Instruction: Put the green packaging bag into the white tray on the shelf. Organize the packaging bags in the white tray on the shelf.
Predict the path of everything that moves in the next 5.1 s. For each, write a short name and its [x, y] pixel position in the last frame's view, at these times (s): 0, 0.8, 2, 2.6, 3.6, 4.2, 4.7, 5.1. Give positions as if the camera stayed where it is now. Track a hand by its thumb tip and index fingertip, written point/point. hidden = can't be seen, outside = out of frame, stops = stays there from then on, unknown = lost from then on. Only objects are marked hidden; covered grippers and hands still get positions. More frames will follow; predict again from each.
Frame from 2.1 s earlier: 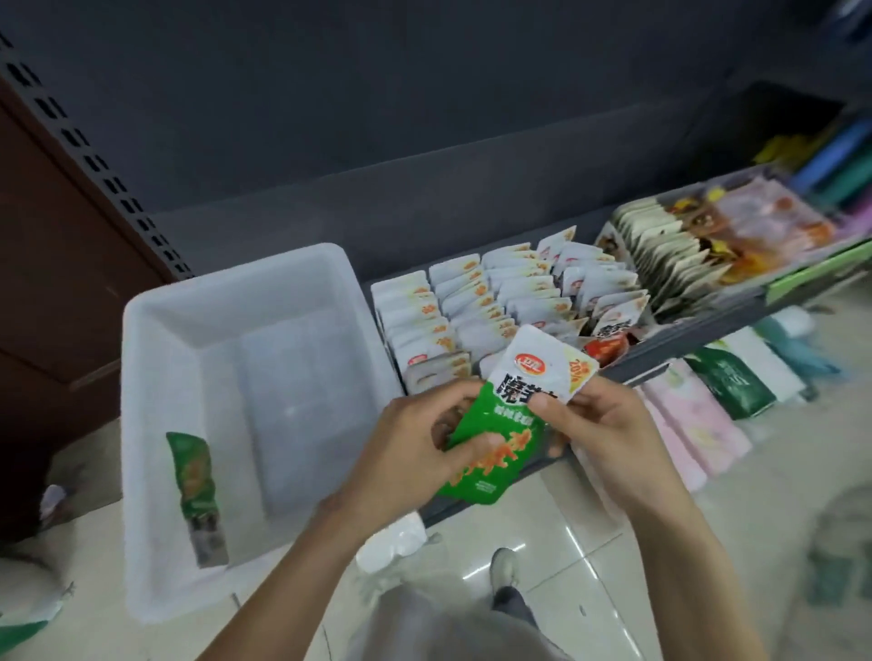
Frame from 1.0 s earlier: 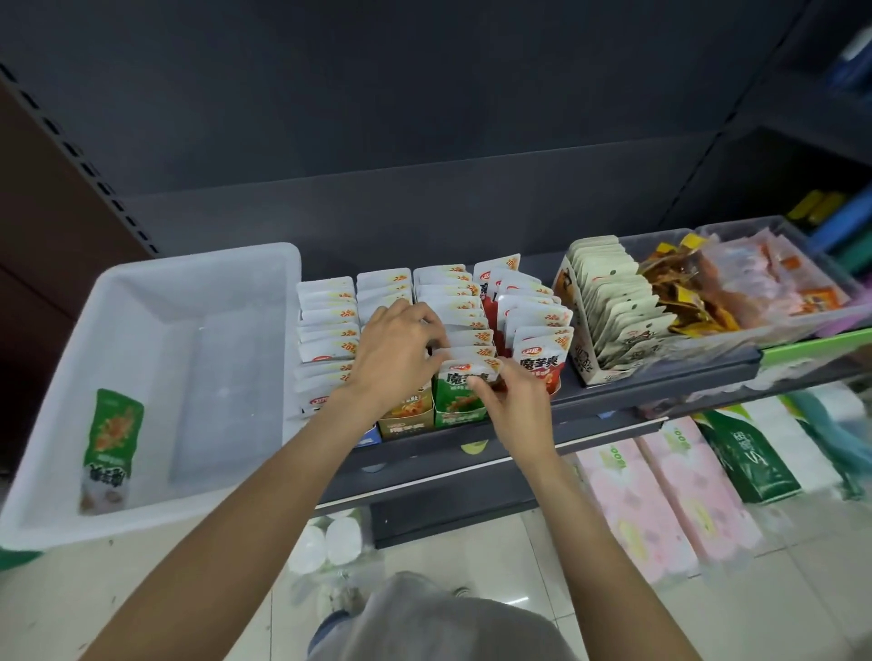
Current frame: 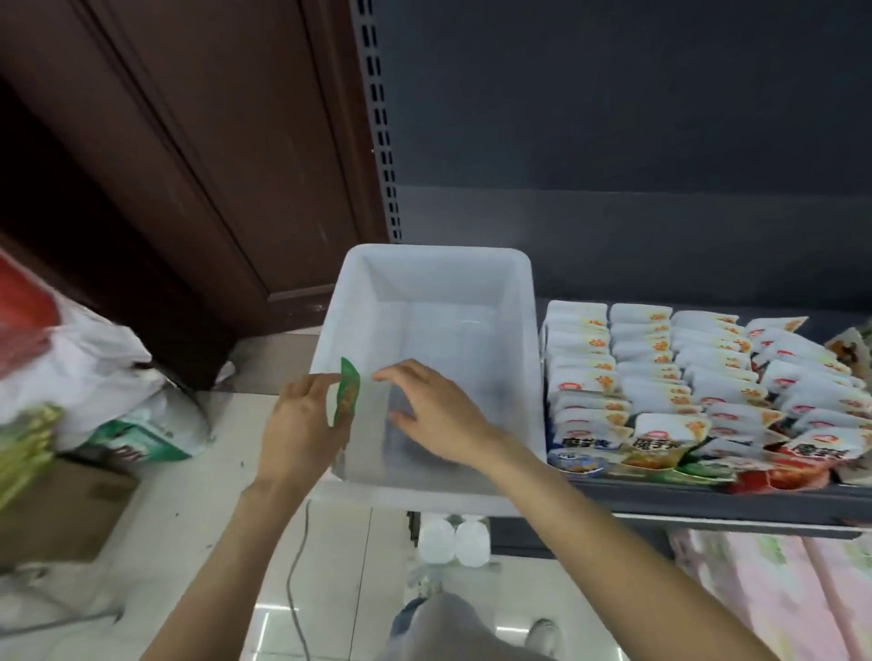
green and white snack packet: [345, 409] [433, 444] [791, 476] [673, 442] hidden hidden hidden hidden
box of red snack packets: [807, 406] [807, 406] [807, 406] [807, 406] [788, 416] [783, 414] [792, 403] [811, 401]
left hand: [347, 409]/[340, 384] [407, 424]/[418, 419] [728, 458]/[727, 433] [712, 419]/[713, 415] [804, 352]/[809, 315] [793, 359]/[791, 352] [798, 333]/[793, 333] [792, 340]/[797, 324]
right hand: [398, 405]/[377, 372] [445, 421]/[443, 421] outside [720, 465]/[738, 450] outside/[850, 319] [791, 326]/[779, 318] [810, 318]/[805, 326] [849, 346]/[842, 327]

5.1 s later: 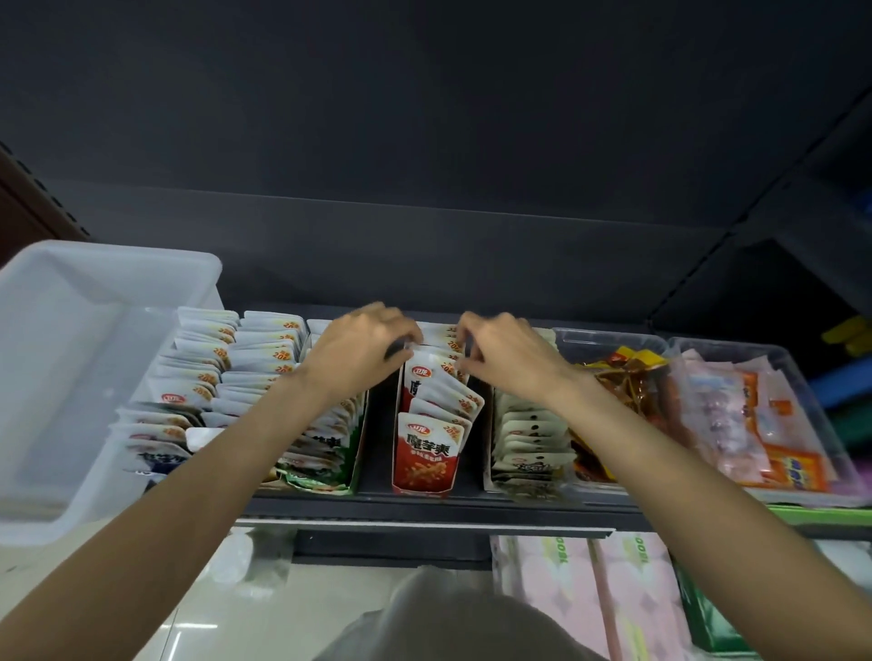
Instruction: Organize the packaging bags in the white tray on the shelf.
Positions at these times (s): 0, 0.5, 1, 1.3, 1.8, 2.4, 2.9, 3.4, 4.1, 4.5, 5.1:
left hand: [409, 351]/[416, 335] [425, 366]/[433, 341] [416, 352]/[416, 346] [418, 343]/[422, 339] [431, 329]/[415, 293] [413, 354]/[408, 333] [412, 358]/[395, 327] [450, 422]/[429, 349] [438, 395]/[415, 336] [430, 388]/[419, 339] [440, 383]/[409, 335]
right hand: [456, 358]/[458, 338] [442, 367]/[457, 369] [433, 368]/[460, 338] [443, 419]/[451, 376] [456, 374]/[477, 309] [419, 390]/[443, 347] [443, 394]/[473, 311] [454, 375]/[451, 323] [453, 383]/[465, 321] [467, 327]/[449, 318] [461, 335]/[451, 325]

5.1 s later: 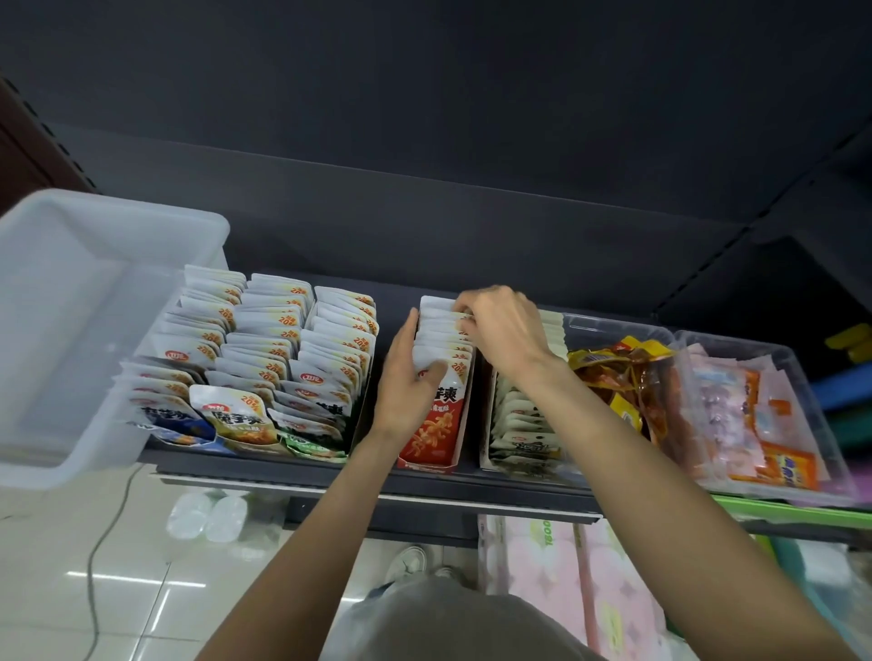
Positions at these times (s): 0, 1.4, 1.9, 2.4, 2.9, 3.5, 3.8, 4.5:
box of red snack packets: [439, 386] [457, 392] stops
left hand: [445, 360]/[417, 310] [444, 371]/[430, 325] [284, 352]/[296, 330] [335, 316]/[342, 292] [334, 318]/[348, 301] [337, 306]/[351, 286] [315, 333]/[331, 309] [333, 329]/[341, 328]
right hand: [469, 314]/[459, 303] [465, 358]/[480, 299] [392, 340]/[378, 308] [374, 303]/[360, 291] [357, 308]/[364, 304] [401, 303]/[397, 289] [369, 370]/[379, 345] [321, 373]/[360, 328]

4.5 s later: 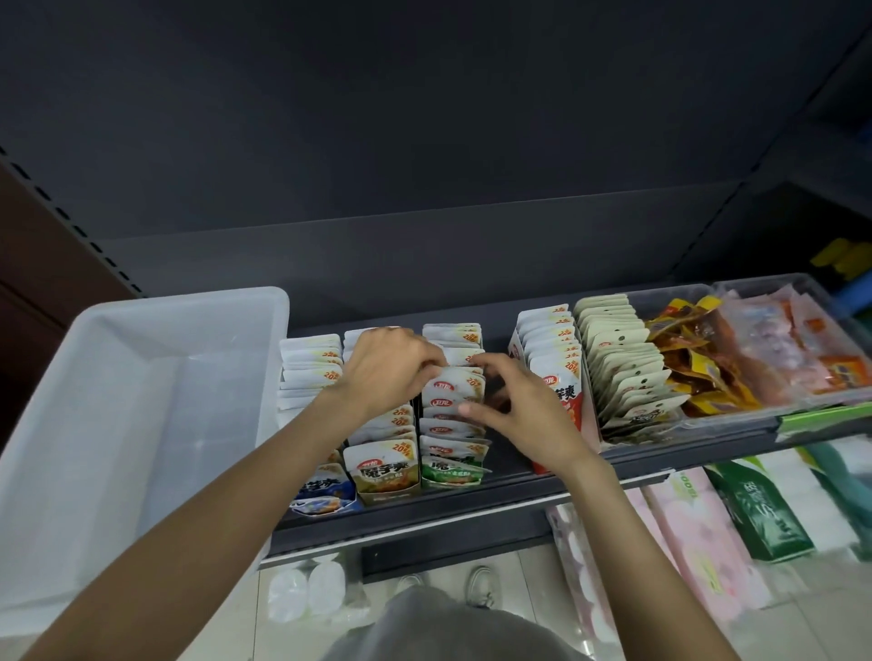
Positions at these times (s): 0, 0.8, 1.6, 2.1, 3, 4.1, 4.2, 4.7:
box of green snack packets: [452, 405] [453, 406] [476, 392] [473, 392] [480, 397] stops
left hand: [444, 362]/[447, 359] [449, 431]/[444, 367] [481, 391]/[429, 365] [470, 382]/[428, 351] [447, 350]/[422, 328] [474, 388]/[444, 360] [471, 381]/[444, 357] [456, 345]/[425, 319]
right hand: [457, 404]/[470, 354] [458, 426]/[470, 386] [499, 406]/[505, 361] [484, 396]/[495, 350] [487, 363]/[500, 317] [488, 373]/[491, 346] [483, 362]/[489, 344] [468, 325]/[459, 314]

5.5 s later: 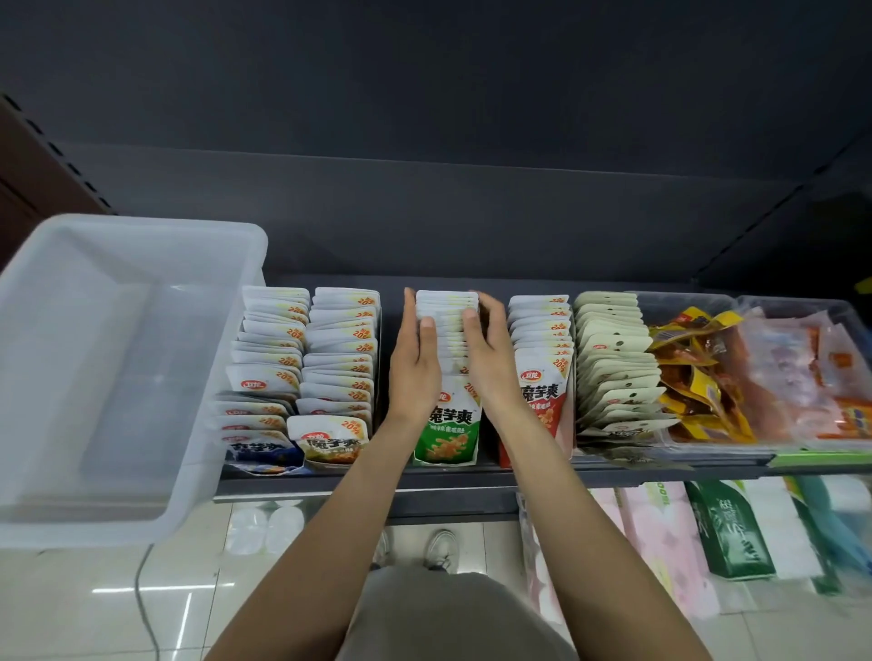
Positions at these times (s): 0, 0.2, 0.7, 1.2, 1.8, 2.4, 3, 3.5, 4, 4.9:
box of green snack packets: [448, 377] [447, 378] [446, 377] [449, 377] [465, 378] [477, 381] stops
box of yellow-brown snack packets: [338, 377] [338, 377] [338, 377] [338, 377] [338, 377] [338, 377] [338, 377] [339, 382] [356, 377] [368, 384]
left hand: [428, 318]/[409, 288] [424, 316]/[411, 288] [430, 342]/[416, 312] [427, 337]/[414, 313] [448, 375]/[431, 344] [470, 374]/[450, 345] [461, 406]/[445, 344] [328, 328]/[327, 300] [356, 309]/[357, 305] [342, 337]/[336, 315]
right hand: [466, 310]/[466, 296] [463, 300]/[464, 300] [477, 360]/[481, 328] [470, 392]/[491, 341] [464, 436]/[487, 363] [511, 392]/[528, 349] [491, 383]/[483, 344] [372, 323]/[374, 329] [408, 331]/[404, 333] [384, 313]/[373, 291]

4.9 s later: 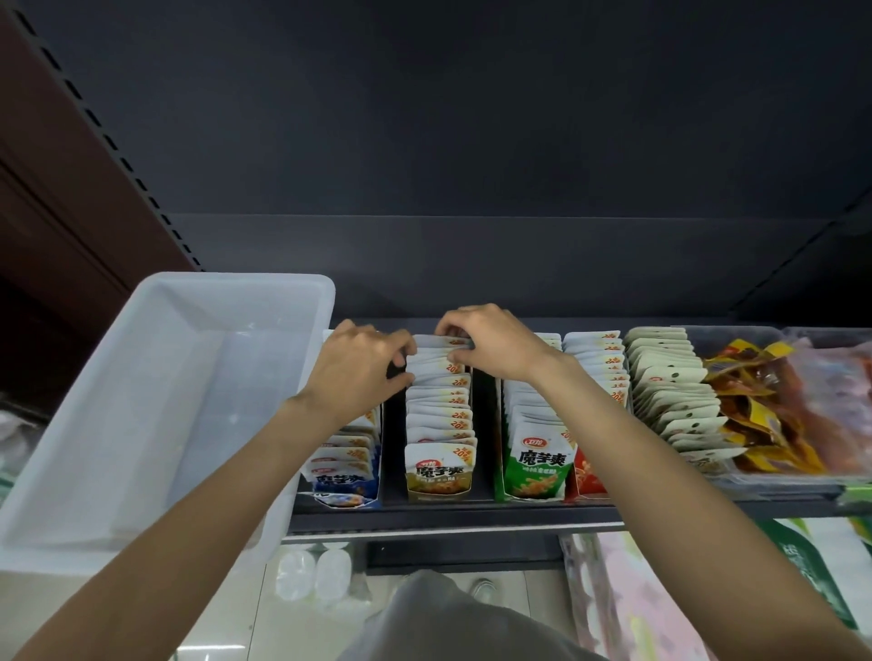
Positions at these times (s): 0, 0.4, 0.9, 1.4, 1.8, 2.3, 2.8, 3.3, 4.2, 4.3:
left hand: [412, 374]/[406, 354] [413, 368]/[411, 364] [440, 377]/[435, 358] [433, 391]/[406, 353] [424, 413]/[413, 385] [423, 434]/[410, 396] [433, 376]/[402, 342] [427, 366]/[412, 330] [420, 383]/[400, 351] [421, 389]/[405, 356]
right hand: [450, 351]/[438, 332] [457, 344]/[446, 346] [464, 381]/[470, 348] [468, 390]/[472, 351] [455, 422]/[472, 382] [448, 473]/[470, 396] [470, 347]/[473, 300] [472, 345]/[456, 312] [463, 358]/[475, 333] [459, 377]/[469, 347]

